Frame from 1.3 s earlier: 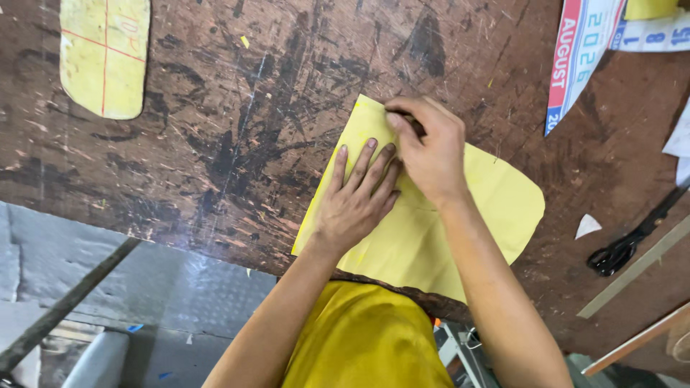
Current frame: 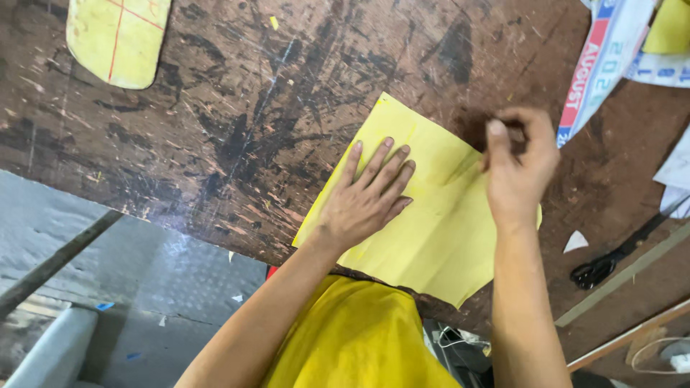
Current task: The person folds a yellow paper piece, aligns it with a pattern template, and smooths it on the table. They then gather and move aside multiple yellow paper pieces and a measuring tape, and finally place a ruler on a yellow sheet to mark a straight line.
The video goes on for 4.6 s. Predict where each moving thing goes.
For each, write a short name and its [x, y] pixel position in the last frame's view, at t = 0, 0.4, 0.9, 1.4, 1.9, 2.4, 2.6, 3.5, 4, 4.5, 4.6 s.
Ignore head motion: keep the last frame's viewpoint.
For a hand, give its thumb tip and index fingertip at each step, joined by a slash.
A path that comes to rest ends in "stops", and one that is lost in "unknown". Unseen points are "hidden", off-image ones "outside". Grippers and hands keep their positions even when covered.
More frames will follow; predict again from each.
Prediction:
yellow paper sheet with rounded corner: [426, 210] [426, 210] [426, 210] [426, 210] [421, 221] [398, 251] [374, 237] [374, 236] [366, 239] stops
yellow paper pattern template: [383, 172] [382, 176] [330, 85] [398, 37] [398, 37] [398, 37] [398, 37] hidden hidden hidden hidden
long grey ruler: [627, 274] [627, 274] [627, 274] [627, 274] outside [494, 264] [472, 249] [448, 228] [444, 230] [443, 221] [442, 221]
left hand: [412, 203]/[413, 159] [383, 241]/[408, 201] [290, 89]/[293, 56] [398, 95]/[366, 9] [451, 269]/[455, 217] [447, 238]/[446, 203] [426, 218]/[412, 188] [433, 196]/[414, 166] stops
right hand: [491, 128]/[499, 122] [496, 246]/[498, 235] [510, 288]/[508, 280] [583, 287]/[605, 297] [638, 304]/[639, 301] [505, 305]/[502, 292] [487, 291]/[481, 278] [455, 296]/[477, 277] stops

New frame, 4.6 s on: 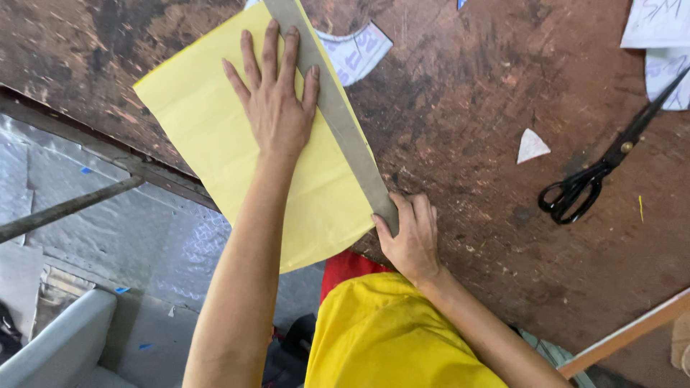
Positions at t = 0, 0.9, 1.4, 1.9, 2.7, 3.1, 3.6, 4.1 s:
long grey ruler: [333, 108] [324, 95] [341, 115] [338, 115] [319, 99] [308, 92] [316, 93] [331, 107]
right hand: [376, 219]/[392, 194] [372, 197]/[384, 175] [378, 145]/[380, 134] [371, 149]/[369, 139] [336, 73]/[330, 65] outside outside [395, 162]/[394, 154]

